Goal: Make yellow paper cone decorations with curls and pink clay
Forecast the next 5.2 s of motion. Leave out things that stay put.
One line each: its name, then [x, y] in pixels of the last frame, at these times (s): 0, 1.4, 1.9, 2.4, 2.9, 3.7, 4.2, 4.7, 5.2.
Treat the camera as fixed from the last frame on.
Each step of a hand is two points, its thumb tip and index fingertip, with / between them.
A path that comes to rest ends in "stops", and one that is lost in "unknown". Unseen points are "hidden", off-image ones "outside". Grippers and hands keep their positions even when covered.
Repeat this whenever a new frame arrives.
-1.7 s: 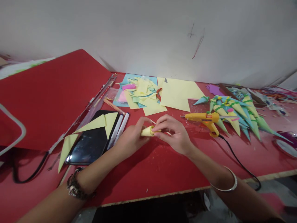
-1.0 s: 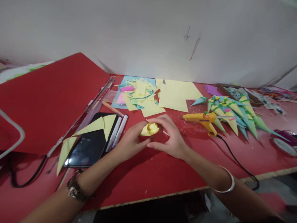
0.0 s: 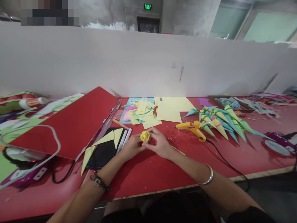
yellow paper cone with curls: [145, 137] [145, 137] [147, 136] [149, 132] [150, 132] [150, 134] [149, 134] [139, 136] [149, 127]
yellow paper triangle: [106, 138] [106, 138] [106, 138] [119, 136] [114, 130] [130, 134] stops
left hand: [150, 144]/[148, 146] [149, 148]/[147, 154] [146, 147]/[143, 151] [118, 142]/[119, 137] [116, 127]/[119, 128] [101, 163]/[99, 142] [101, 161]/[99, 141] [145, 139]/[146, 136] [154, 127]/[154, 130]
right hand: [143, 144]/[144, 141] [142, 146]/[139, 143] [143, 144]/[141, 143] [144, 138]/[143, 140] [146, 136]/[144, 138] [146, 138]/[145, 141] [145, 139]/[144, 142] [139, 144]/[139, 147] [148, 135]/[149, 136]

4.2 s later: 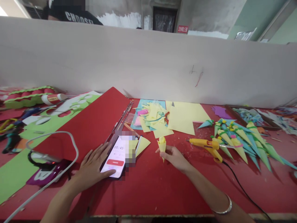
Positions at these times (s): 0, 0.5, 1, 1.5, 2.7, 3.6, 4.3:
yellow paper cone with curls: [162, 146] [153, 149] [163, 140] [164, 146] [166, 145] [167, 141] [168, 140]
left hand: [113, 166]/[111, 145] [159, 154]/[160, 149] [169, 142]/[168, 143] [168, 151]/[166, 141] [167, 153]/[169, 153] [169, 153]/[173, 155] [171, 153]/[171, 157]
right hand: [159, 153]/[156, 154] [153, 160]/[152, 160] [162, 150]/[162, 149] [165, 151]/[165, 140] [164, 151]/[163, 147] [165, 147]/[162, 145] [166, 146]/[162, 144]

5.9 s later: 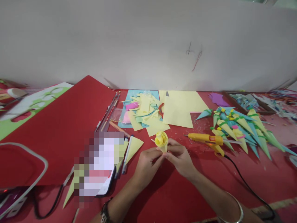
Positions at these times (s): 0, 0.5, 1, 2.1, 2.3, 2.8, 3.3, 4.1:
yellow paper cone with curls: [162, 142] [163, 140] [164, 136] [152, 145] [147, 147] [142, 148] [146, 145] [148, 145]
left hand: [166, 153]/[165, 164] [166, 153]/[167, 160] [165, 153]/[168, 159] [165, 153]/[161, 160] [163, 154]/[158, 159] [160, 151]/[153, 158] [161, 150]/[156, 155] [160, 148]/[156, 155]
right hand: [162, 154]/[156, 151] [163, 152]/[157, 148] [164, 149]/[157, 149] [157, 164]/[159, 173] [154, 162]/[158, 171] [154, 163]/[155, 169] [155, 159]/[156, 171] [155, 159]/[155, 172]

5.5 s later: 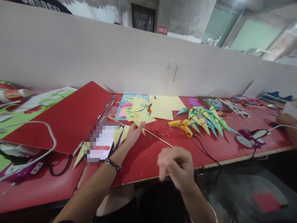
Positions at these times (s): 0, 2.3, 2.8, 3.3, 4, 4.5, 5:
yellow paper cone with curls: [138, 120] [150, 141] [153, 145] [144, 143] [144, 151] [144, 150] [148, 146]
left hand: [146, 122]/[144, 129] [156, 146]/[152, 149] [157, 150]/[152, 152] [150, 148]/[149, 149] [147, 157]/[150, 155] [148, 155]/[150, 156] [149, 154]/[149, 155]

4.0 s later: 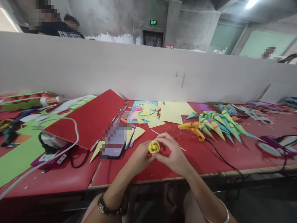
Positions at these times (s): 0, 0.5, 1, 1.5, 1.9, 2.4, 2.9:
yellow paper cone with curls: [154, 147] [155, 146] [158, 143] [160, 143] [161, 142] [158, 148] [155, 145]
left hand: [157, 154]/[160, 153] [158, 153]/[160, 154] [159, 152]/[159, 154] [161, 152]/[158, 157] [161, 152]/[160, 148] [160, 151]/[159, 145] [159, 148]/[157, 143]
right hand: [153, 155]/[152, 146] [151, 153]/[150, 145] [155, 148]/[153, 142] [157, 147]/[154, 145] [157, 146]/[158, 144] [156, 154]/[152, 151] [155, 152]/[153, 148]

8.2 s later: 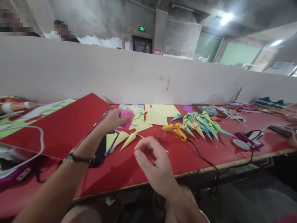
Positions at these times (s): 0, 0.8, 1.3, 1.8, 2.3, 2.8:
bag of bright pink clay: [127, 118] [132, 152] [132, 154] [132, 151] [132, 155] [122, 156]
left hand: [134, 117]/[132, 118] [135, 154]/[139, 141] [130, 153]/[140, 139] [135, 152]/[138, 138] [135, 158]/[136, 152] [141, 165]/[143, 137]
right hand: [136, 152]/[135, 153] [136, 147]/[133, 149] [133, 155]/[130, 153] [144, 138]/[143, 143] [138, 146]/[137, 140] [140, 146]/[135, 134]

